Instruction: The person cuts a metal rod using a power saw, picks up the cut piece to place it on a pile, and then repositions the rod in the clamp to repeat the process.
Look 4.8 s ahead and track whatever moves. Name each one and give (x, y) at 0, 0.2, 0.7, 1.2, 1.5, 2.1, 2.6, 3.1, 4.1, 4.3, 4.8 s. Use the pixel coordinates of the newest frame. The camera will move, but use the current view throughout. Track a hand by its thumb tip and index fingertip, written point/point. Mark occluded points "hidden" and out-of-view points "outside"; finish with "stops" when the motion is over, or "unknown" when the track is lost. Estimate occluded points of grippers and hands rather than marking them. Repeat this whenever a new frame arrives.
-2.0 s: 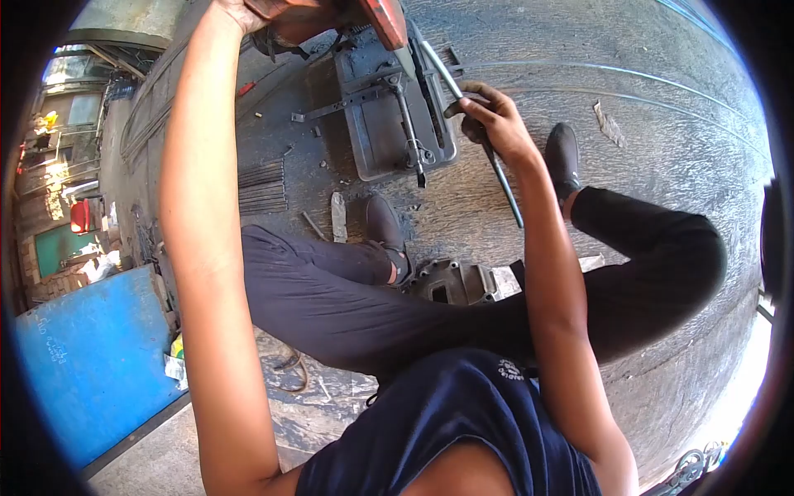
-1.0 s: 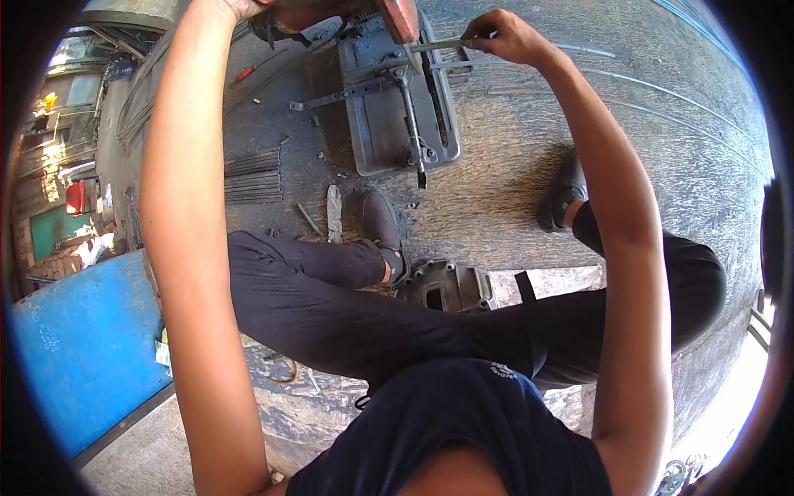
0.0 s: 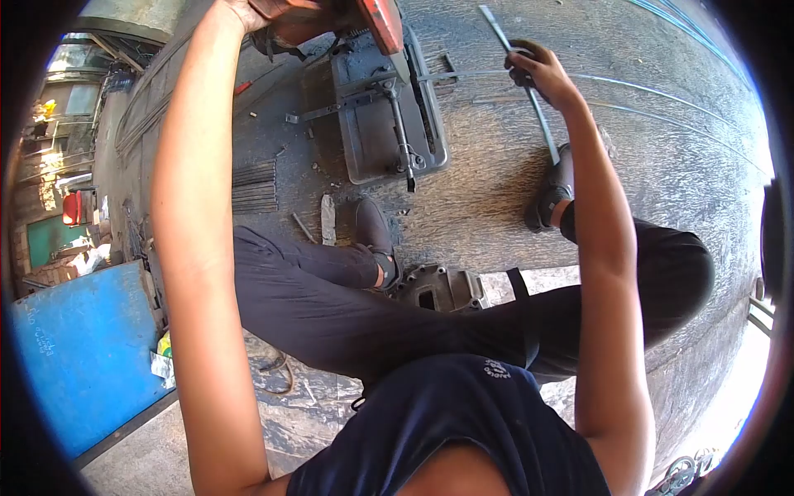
short metal rod: (526, 82) (522, 122) (486, 130) (481, 132) (508, 108) (488, 121) (468, 113) (462, 111) (458, 112) (458, 114) (466, 114)
red chop saw: (347, 27) (347, 27) (351, 33) (353, 31) (348, 22) (345, 11) (346, 11) (345, 14) stops
right hand: (509, 56)/(501, 51) (536, 88)/(530, 87) (519, 124)/(515, 127) (473, 134)/(469, 126) (497, 104)/(498, 104) (478, 101)/(469, 110) (460, 104)/(456, 121) (457, 106)/(458, 112) (448, 110)/(454, 115) (446, 108)/(455, 118) (454, 108)/(452, 97)

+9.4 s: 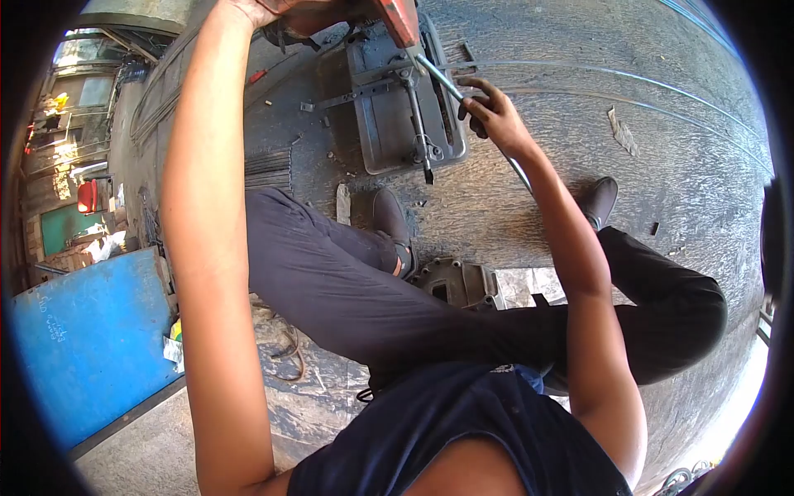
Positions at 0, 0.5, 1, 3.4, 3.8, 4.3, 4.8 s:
short metal rod: (483, 119) (483, 121) (479, 121) (499, 46) (499, 43) (500, 44) (531, 69)
red chop saw: (357, 17) (358, 20) (360, 20) (361, 25) (363, 25) (362, 20) outside
right hand: (466, 100)/(458, 95) (462, 105)/(456, 95) (458, 103)/(457, 90) (470, 47)/(466, 39) (470, 42)/(465, 36) (470, 42)/(465, 36) (496, 72)/(486, 59)

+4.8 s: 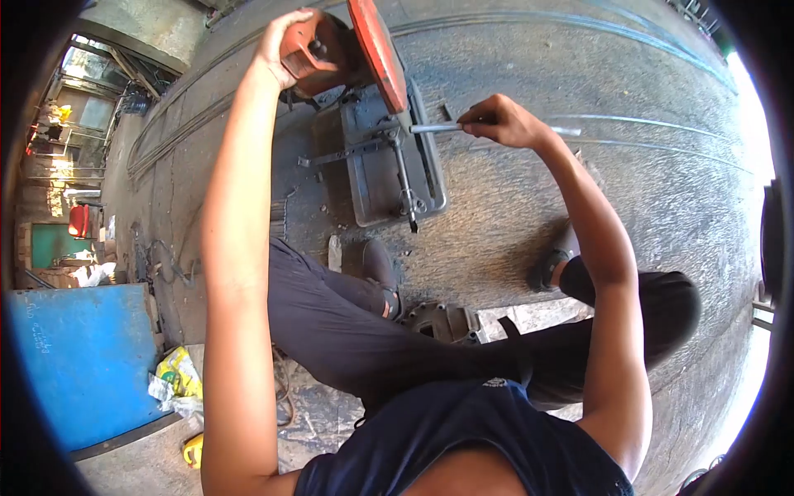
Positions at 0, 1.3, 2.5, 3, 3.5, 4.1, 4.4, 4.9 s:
short metal rod: (496, 126) outside outside outside outside (183, 136) (178, 227) (215, 229)
left hand: (308, 13)/(322, 17) outside (278, 24)/(293, 8) (253, 24)/(289, 1) (244, 24)/(279, 5) (133, 156)/(150, 142) (170, 216)/(178, 213) (196, 242)/(200, 244)
right hand: (468, 132)/(460, 121) (574, 15)/(550, 10) outside outside outside (255, 115)/(236, 125) (213, 218)/(205, 199) (233, 231)/(228, 225)

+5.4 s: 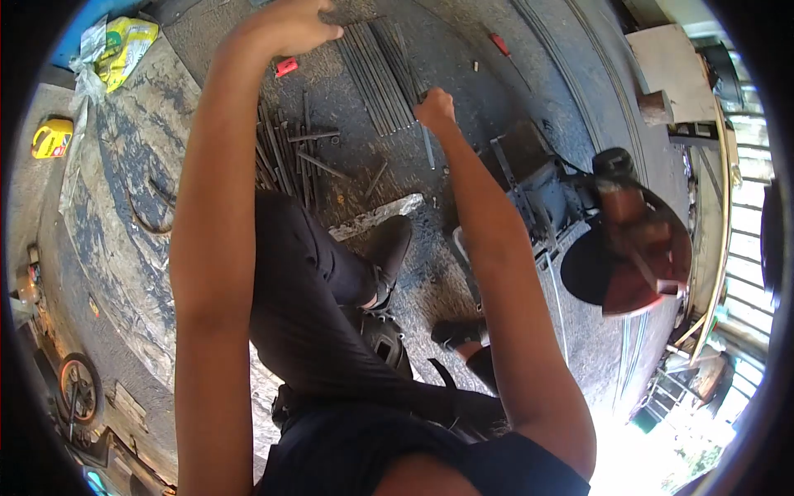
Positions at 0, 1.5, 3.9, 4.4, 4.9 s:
red chop saw: (627, 242) (627, 242) hidden hidden (621, 270)
long metal rod: (558, 310) (558, 310) hidden hidden (544, 322)
left hand: (333, 31)/(322, 7) (374, 60)/(364, 29) unknown

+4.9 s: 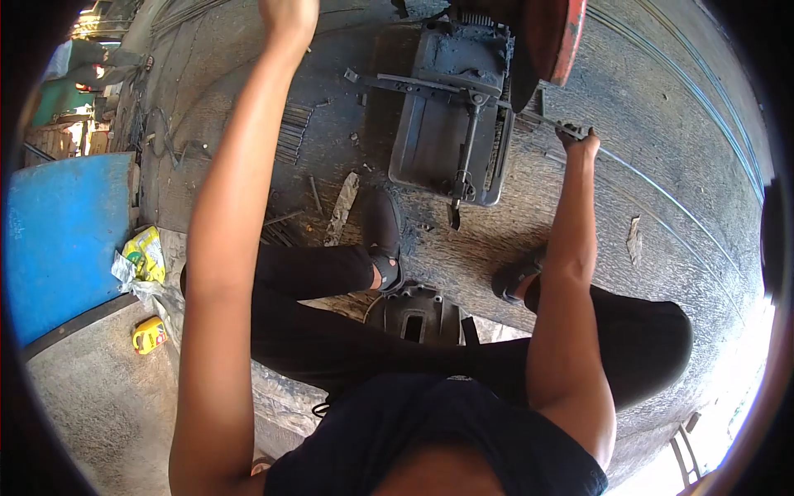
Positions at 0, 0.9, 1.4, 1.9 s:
long metal rod: (633, 171) (572, 131) (569, 130) (578, 135)
left hand: outside (324, 66)/(330, 73) (325, 63)/(321, 72) (317, 68)/(318, 75)
right hand: (587, 126)/(576, 119) (576, 113)/(567, 100) (565, 107)/(558, 93) (549, 111)/(538, 107)

